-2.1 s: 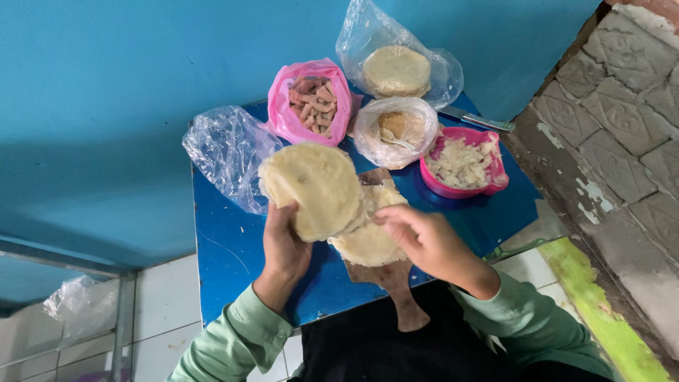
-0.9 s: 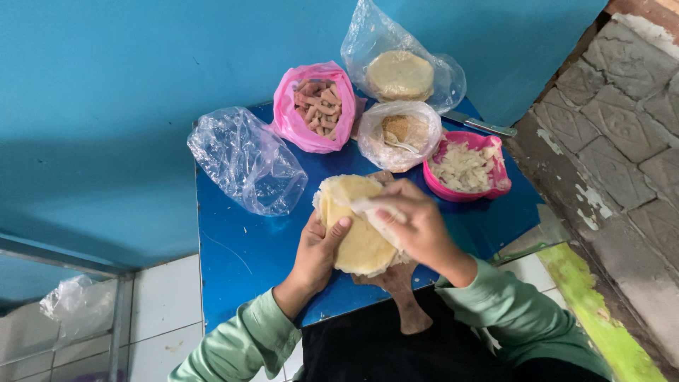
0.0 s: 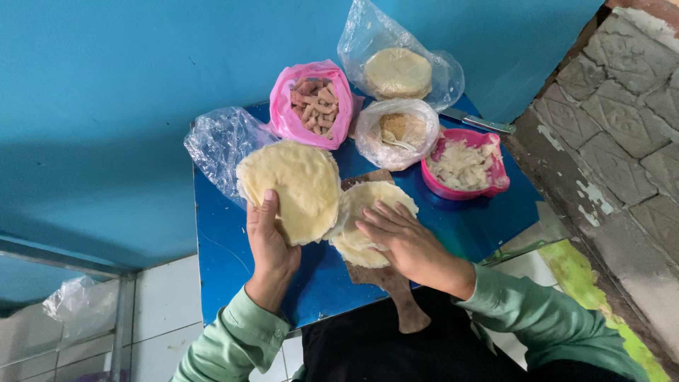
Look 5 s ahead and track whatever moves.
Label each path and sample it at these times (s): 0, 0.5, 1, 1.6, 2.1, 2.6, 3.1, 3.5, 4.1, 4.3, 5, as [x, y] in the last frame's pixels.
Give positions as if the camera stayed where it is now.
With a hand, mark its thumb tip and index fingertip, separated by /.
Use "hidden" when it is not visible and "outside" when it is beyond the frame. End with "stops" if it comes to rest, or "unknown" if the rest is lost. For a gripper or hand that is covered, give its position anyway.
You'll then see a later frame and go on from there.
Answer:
stack of thin round pastry wrappers: [291, 191] [297, 193] [336, 199] [344, 202] [362, 218] [369, 270] [311, 280] stops
thin round pastry wrapper: hidden hidden hidden hidden [367, 213] [391, 233] [435, 209] [408, 240] [388, 224] [372, 230] [314, 195]
left hand: [269, 193]/[269, 174] [274, 194]/[276, 177] [317, 216]/[316, 180] [333, 234]/[333, 191] [365, 256]/[367, 208] [352, 257]/[365, 210] [287, 260]/[297, 226] [382, 261]/[379, 225] [356, 229]/[350, 217] [344, 222]/[349, 209] [281, 186]/[299, 167]
right hand: [377, 247]/[358, 221] [362, 259]/[354, 228] [369, 250]/[368, 238] [363, 248]/[361, 240] [369, 231]/[367, 226] [374, 245]/[379, 213] [417, 204]/[417, 192] [411, 231]/[399, 205] [402, 218]/[404, 207] [385, 271]/[374, 255] [388, 263]/[377, 236]

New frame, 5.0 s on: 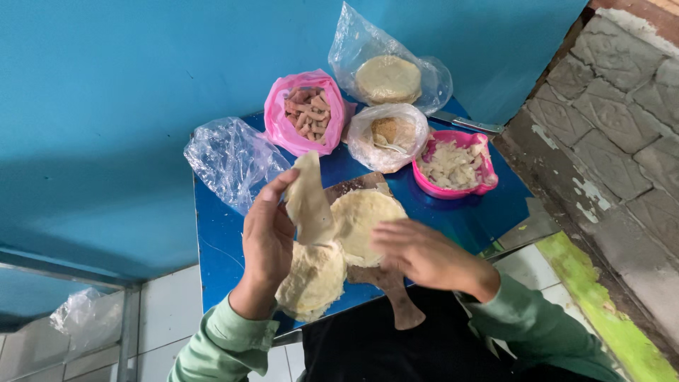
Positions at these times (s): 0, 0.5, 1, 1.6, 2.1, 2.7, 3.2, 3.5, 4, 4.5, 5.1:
thin round pastry wrapper: [309, 199] [374, 225] [401, 248] [413, 261] [411, 276] [373, 255] [400, 252] [393, 289] [362, 219] [365, 220] [370, 225]
left hand: [276, 192]/[294, 173] [355, 216]/[361, 200] [386, 267]/[369, 214] [368, 261]/[389, 268] [376, 270]/[387, 269] [334, 239]/[340, 231] [387, 270]/[382, 259] [369, 260]/[385, 268] [337, 218]/[337, 216] [351, 262]/[357, 252] [374, 240]/[369, 211]
right hand: [384, 264]/[372, 238] [393, 229]/[401, 219] [403, 235]/[412, 225] [432, 219]/[424, 220] [416, 234]/[409, 233] [405, 252]/[394, 222] [414, 258]/[410, 213] [403, 263]/[405, 225] [390, 213]/[381, 204] [409, 230]/[390, 223] [393, 202]/[398, 195]

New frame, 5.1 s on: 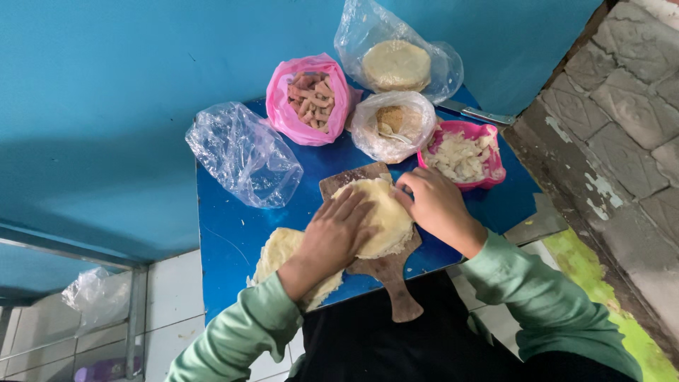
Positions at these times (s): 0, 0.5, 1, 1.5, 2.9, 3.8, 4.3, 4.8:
stack of thin round pastry wrappers: [286, 262] [286, 262] [286, 262] [286, 262] [286, 262] [306, 248] [339, 188] [313, 150]
left hand: [376, 230]/[372, 201] [377, 243]/[367, 199] [406, 377]/[429, 373] [436, 311]/[453, 299] [245, 282]/[239, 272] [298, 237]/[294, 226] [324, 169]/[300, 144] [294, 162]/[331, 150]
right hand: [397, 192]/[402, 186] [362, 227]/[360, 181] [362, 237]/[360, 184] [443, 254]/[445, 235] [501, 307]/[497, 306] [481, 227]/[475, 202] [359, 183]/[347, 178] [337, 181]/[333, 173]

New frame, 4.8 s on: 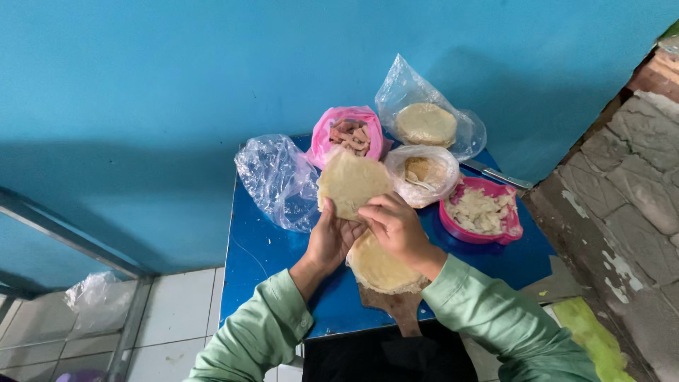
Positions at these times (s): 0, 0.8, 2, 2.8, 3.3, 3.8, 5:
stack of thin round pastry wrappers: [353, 186] [351, 195] [359, 200] [360, 199] [359, 208] [371, 244] [335, 198]
thin round pastry wrapper: hidden hidden hidden hidden [379, 216] [395, 217] [389, 254]
left hand: [326, 197]/[360, 192] [334, 199]/[360, 201] [352, 218]/[369, 209] [364, 221]/[364, 203] [358, 230]/[359, 198] [350, 236]/[361, 225] [315, 206]/[322, 200]
right hand: [363, 219]/[361, 211] [371, 226]/[363, 223] [358, 230]/[363, 227] [373, 213]/[370, 214] [389, 210]/[382, 194] [419, 173]/[415, 169] [403, 257]/[399, 216]

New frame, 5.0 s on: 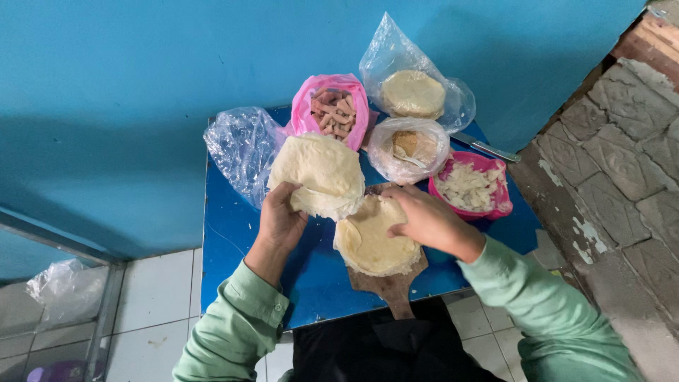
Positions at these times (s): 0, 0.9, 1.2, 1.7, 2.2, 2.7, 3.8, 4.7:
stack of thin round pastry wrappers: [317, 175] [320, 177] [321, 178] [323, 179] [329, 176] [351, 194] stops
thin round pastry wrapper: [377, 233] [380, 233] [379, 234] [377, 234] [380, 234] [394, 250] stops
left hand: [296, 185]/[304, 177] [298, 186]/[307, 174] [300, 188]/[309, 176] [302, 188]/[311, 173] [317, 195]/[319, 169] [354, 232]/[352, 187] [348, 224]/[351, 184] [344, 216]/[351, 187]
right hand: [391, 234]/[386, 192] [356, 262]/[362, 235] [356, 250]/[362, 242] [356, 253]/[355, 249] [355, 280]/[347, 240] [364, 216]/[358, 201] [357, 210]/[358, 205] [358, 217]/[358, 204]

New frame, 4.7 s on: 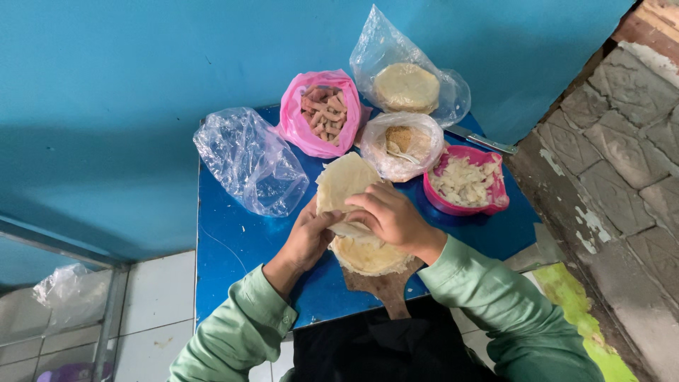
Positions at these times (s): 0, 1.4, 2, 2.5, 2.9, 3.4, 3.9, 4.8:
stack of thin round pastry wrappers: [347, 191] [359, 223] [309, 194] [304, 185] [307, 188] [304, 264] [313, 271] [353, 216]
thin round pastry wrapper: [352, 208] [375, 191] [426, 150] [374, 227] [375, 228] [368, 230] [368, 228] [388, 246]
left hand: [339, 214]/[345, 185] [329, 200]/[348, 186] [272, 188]/[293, 166] [265, 185]/[285, 167] [270, 186]/[289, 169] [304, 227]/[323, 228] [319, 241]/[340, 240] [319, 188]/[339, 175]
right hand: [352, 215]/[350, 202] [399, 154]/[396, 158] [435, 114]/[431, 116] [367, 206]/[372, 208] [386, 216]/[381, 194] [381, 245]/[379, 232] [377, 266]/[372, 247] [405, 206]/[402, 176]

